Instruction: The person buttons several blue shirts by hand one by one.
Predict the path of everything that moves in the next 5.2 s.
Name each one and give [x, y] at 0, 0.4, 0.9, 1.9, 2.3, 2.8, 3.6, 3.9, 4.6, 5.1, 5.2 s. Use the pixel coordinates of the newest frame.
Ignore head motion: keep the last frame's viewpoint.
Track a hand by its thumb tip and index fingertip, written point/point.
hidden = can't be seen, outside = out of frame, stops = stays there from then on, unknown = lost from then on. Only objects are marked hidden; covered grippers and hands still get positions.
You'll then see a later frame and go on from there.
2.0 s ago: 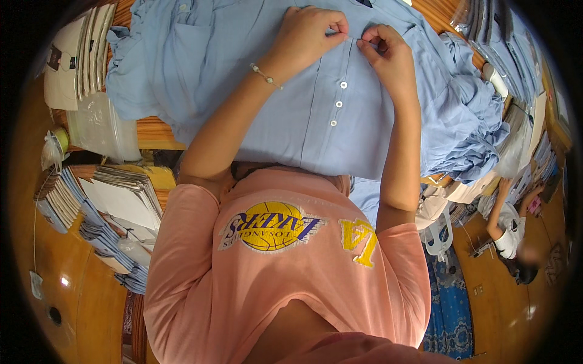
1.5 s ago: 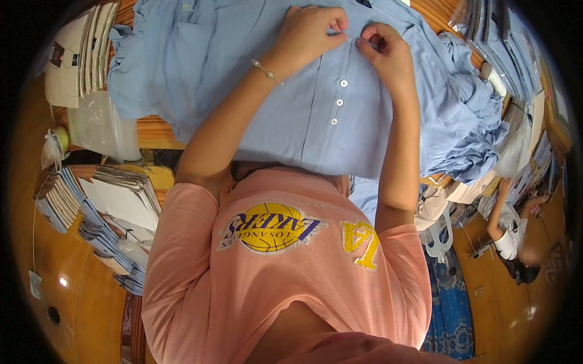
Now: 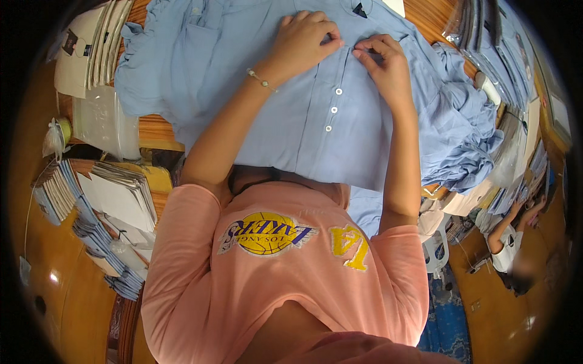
left hand: [339, 44]/[334, 40] [341, 45]/[335, 40] [343, 43]/[336, 39] [340, 156]/[353, 132] [339, 155]/[355, 130] [340, 153]/[355, 131] [339, 49]/[333, 42] stops
right hand: [358, 52]/[360, 47] [357, 54]/[363, 50] [355, 51]/[360, 47] [349, 94]/[348, 80] [360, 61]/[362, 54] [350, 56]/[355, 54] [349, 56]/[353, 54] [349, 55]/[354, 52] [356, 54]/[362, 50] stops

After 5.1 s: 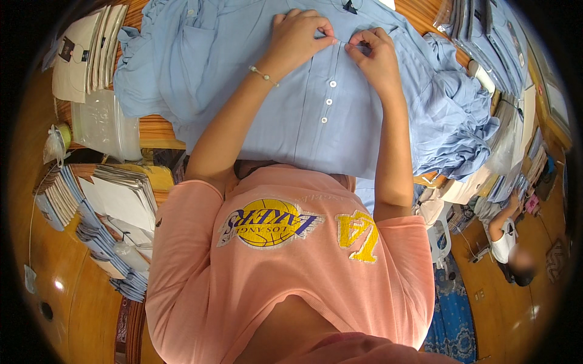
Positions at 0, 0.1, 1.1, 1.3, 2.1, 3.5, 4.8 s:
light blue button-front shirt: [310, 93] [310, 93] [309, 89] [311, 89] [369, 310] [391, 262] [376, 309]
light blue button-front shirt: hidden hidden hidden hidden hidden [404, 233] [306, 92]
left hand: [334, 42]/[327, 38] [334, 42]/[327, 38] [314, 40]/[309, 29] [215, 113]/[211, 108] [116, 194]/[126, 166] [392, 237]/[392, 234] [330, 34]/[332, 24]
right hand: [348, 47]/[354, 43] [349, 47]/[354, 44] [363, 55]/[370, 48] [412, 144]/[422, 142] [413, 290]/[412, 285] [364, 277]/[363, 276] [355, 47]/[356, 37]

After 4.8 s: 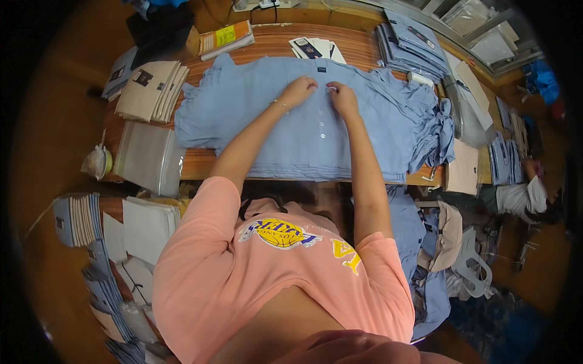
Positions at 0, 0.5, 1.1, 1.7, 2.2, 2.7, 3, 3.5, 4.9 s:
light blue button-front shirt: [312, 120] [307, 117] [315, 64] [279, 57] [268, 50] [269, 46] [273, 55] [255, 57] [288, 86]
left hand: [318, 89]/[318, 84] [328, 92]/[329, 87] outside outside outside outside outside outside [279, 137]/[276, 131]
right hand: [335, 94]/[333, 88] [332, 92]/[335, 88] [376, 28]/[381, 29] [300, 19]/[313, 12] outside outside [303, 1]/[302, 2] [268, 9]/[266, 10] [313, 133]/[315, 129]

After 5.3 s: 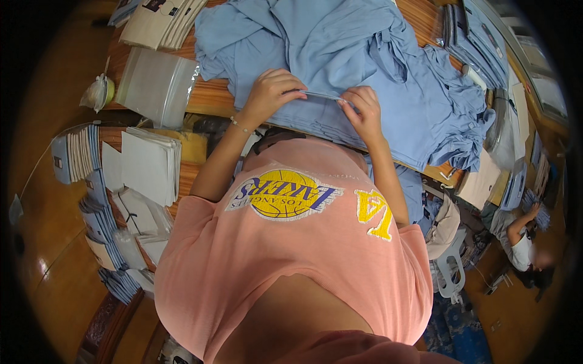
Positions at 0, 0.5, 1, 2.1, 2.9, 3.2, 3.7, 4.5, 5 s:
light blue button-front shirt: [326, 47] [325, 49] [320, 5] [339, 67] [373, 71] [370, 67] [398, 36] [379, 132] [390, 248]
left hand: [303, 97]/[300, 89] [300, 97]/[297, 91] [190, 60]/[182, 49] [254, 57]/[247, 62] [278, 17]/[271, 24] [299, 19]/[284, 26] unknown
right hand: [341, 102]/[344, 99] [339, 105]/[343, 99] [400, 48]/[409, 46] [427, 128]/[424, 127] [439, 148]/[434, 149] [433, 147]/[432, 146] [521, 190]/[520, 182] [430, 270]/[438, 264] [381, 345]/[383, 346]

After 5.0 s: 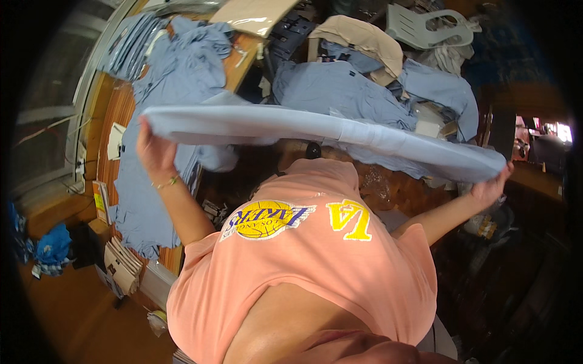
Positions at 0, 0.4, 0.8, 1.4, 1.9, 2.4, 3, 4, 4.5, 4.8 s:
light blue button-front shirt: [323, 130] [365, 71] [350, 86] [313, 108] stops
light blue button-front shirt: [159, 173] [159, 173] [159, 173] [159, 173] [159, 173] [149, 176] [169, 155] [154, 160] [142, 167] [96, 169]
left hand: [142, 119]/[156, 106] [251, 26]/[258, 27] [267, 88]/[265, 87] [249, 153]/[244, 146] [171, 231]/[168, 230] [175, 239]/[172, 240] [164, 187]/[165, 183] [164, 145]/[161, 141] [146, 142]/[144, 137] [90, 134]/[86, 131]
right hand: [500, 164]/[505, 159] [480, 113]/[481, 110] [424, 139]/[425, 136] [460, 236]/[458, 214] [188, 90]/[191, 89] [230, 87]/[235, 83] [195, 93]/[189, 87] [172, 133]/[176, 129] [171, 143]/[174, 135] [105, 114]/[103, 105]

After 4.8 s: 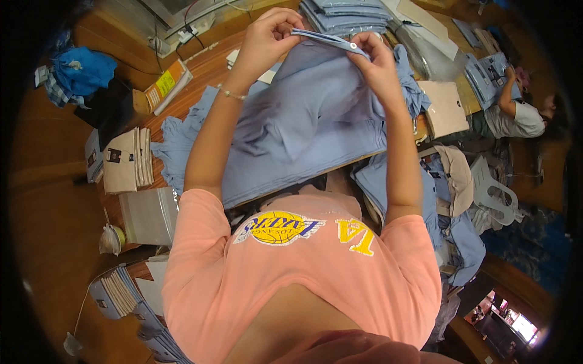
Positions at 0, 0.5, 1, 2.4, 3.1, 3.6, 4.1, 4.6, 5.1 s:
light blue button-front shirt: [305, 96] [321, 102] [319, 105] [318, 107] [320, 103] [315, 94] [323, 88] [319, 104] [319, 103]
left hand: [299, 43]/[301, 36] [303, 129]/[303, 121] [297, 138]/[298, 130] [299, 136]/[299, 128] [297, 131]/[297, 124] [292, 128]/[289, 119] [223, 68]/[230, 66] [240, 94]/[236, 93] [202, 82]/[200, 84]
right hand: [342, 58]/[347, 50] [339, 130]/[344, 123] [334, 141]/[339, 136] [334, 143]/[338, 138] [332, 143]/[336, 137] [364, 118]/[373, 112] [450, 87]/[443, 84] [415, 112]/[410, 104] [422, 132]/[424, 124]

